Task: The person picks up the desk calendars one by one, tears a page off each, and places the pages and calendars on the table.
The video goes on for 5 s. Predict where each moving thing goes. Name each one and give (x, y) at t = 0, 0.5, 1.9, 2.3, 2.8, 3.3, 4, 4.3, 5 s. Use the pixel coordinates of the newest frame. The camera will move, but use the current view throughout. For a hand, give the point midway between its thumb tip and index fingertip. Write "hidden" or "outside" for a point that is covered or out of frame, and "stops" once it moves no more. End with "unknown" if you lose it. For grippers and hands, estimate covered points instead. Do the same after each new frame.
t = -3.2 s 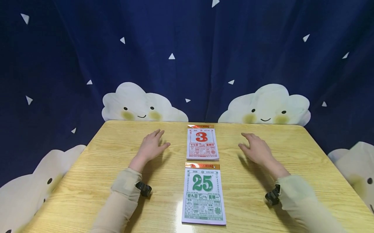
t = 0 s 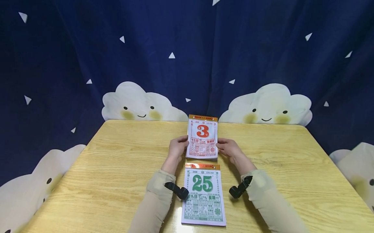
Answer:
red calendar page numbered 3: (202, 138) (203, 135) (202, 133) (203, 132) (201, 130) (207, 124) (216, 121) (219, 119) (225, 116)
left hand: (191, 139) (189, 135) (187, 134) (187, 134) (186, 134) (185, 133) (186, 134) stops
right hand: (217, 142) (221, 136) (208, 151) (208, 152) (209, 149) (221, 132) (232, 121) (237, 118) (240, 112)

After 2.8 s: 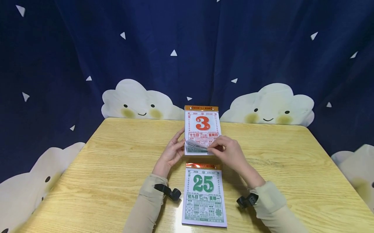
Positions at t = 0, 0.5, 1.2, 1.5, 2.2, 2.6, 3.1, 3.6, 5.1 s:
red calendar page numbered 3: (203, 129) (209, 124) (218, 121) (221, 118) (227, 116) (225, 115) (228, 114) (226, 113) (232, 98)
right hand: (210, 149) (223, 133) (235, 121) (239, 118) (243, 112) (240, 111) (242, 110) (237, 105) (254, 96)

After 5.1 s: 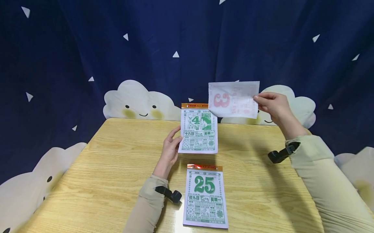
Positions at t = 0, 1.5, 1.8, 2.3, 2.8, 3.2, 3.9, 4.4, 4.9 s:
small tear-off calendar: (199, 129) (194, 135) (196, 139) (197, 140) (195, 141) (195, 142) (198, 142) stops
red calendar page numbered 3: (234, 100) (254, 115) (256, 123) (256, 126) (244, 141) (239, 140) (238, 143) (239, 144) (243, 143)
left hand: (183, 131) (180, 135) (182, 137) (184, 136) (183, 139) (182, 140) (184, 143) (184, 143) (181, 146)
right hand: (256, 97) (274, 111) (273, 115) (269, 120) (255, 136) (248, 147) (239, 159) stops

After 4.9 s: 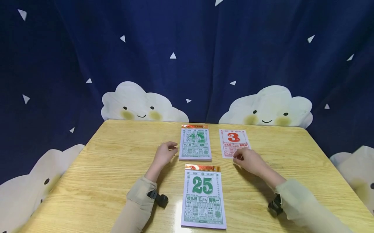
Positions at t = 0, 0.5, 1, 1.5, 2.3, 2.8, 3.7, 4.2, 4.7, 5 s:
large tear-off calendar: (203, 195) (203, 195) (203, 195) (204, 195) (201, 173) (200, 154) (205, 137) (201, 136) stops
green calendar page numbered 25: (203, 198) (203, 198) (203, 198) (204, 198) (201, 176) (200, 157) (204, 140) (201, 139) stops
left hand: (179, 147) (180, 163) (185, 175) (187, 173) (184, 158) (183, 144) (187, 130) (183, 130) stops
right hand: (235, 159) (229, 169) (224, 177) (223, 178) (219, 163) (220, 148) (226, 131) (221, 131) (203, 160) (201, 163)

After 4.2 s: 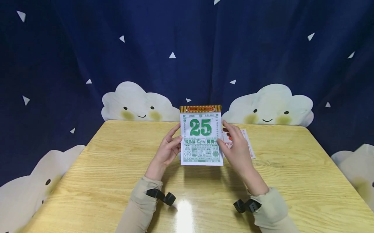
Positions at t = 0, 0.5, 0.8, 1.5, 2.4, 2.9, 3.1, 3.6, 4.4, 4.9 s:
green calendar page numbered 25: (201, 138) (200, 137) (201, 137) (200, 137) (200, 133) (201, 129) (206, 129) (217, 122) (225, 108) (228, 109)
right hand: (221, 131) (203, 160) (201, 163) (201, 162) (207, 150) (218, 133) (224, 129) (235, 119) (250, 110) (253, 110)

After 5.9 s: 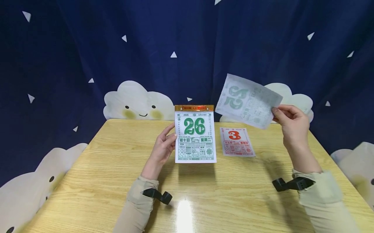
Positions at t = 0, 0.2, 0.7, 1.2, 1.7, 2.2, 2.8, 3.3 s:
large tear-off calendar: (195, 134) (192, 134) (191, 146) (191, 164) (192, 179) (192, 183) (194, 185) (196, 183)
green calendar page numbered 25: (248, 101) (257, 106) (258, 128) (258, 144) (257, 153) (249, 161) (242, 177) (243, 181)
left hand: (178, 129) (175, 130) (175, 139) (178, 152) (181, 165) (180, 171) (180, 177) (181, 176)
right hand: (276, 108) (282, 111) (282, 124) (279, 134) (274, 148) (265, 169) (248, 195) (246, 203)

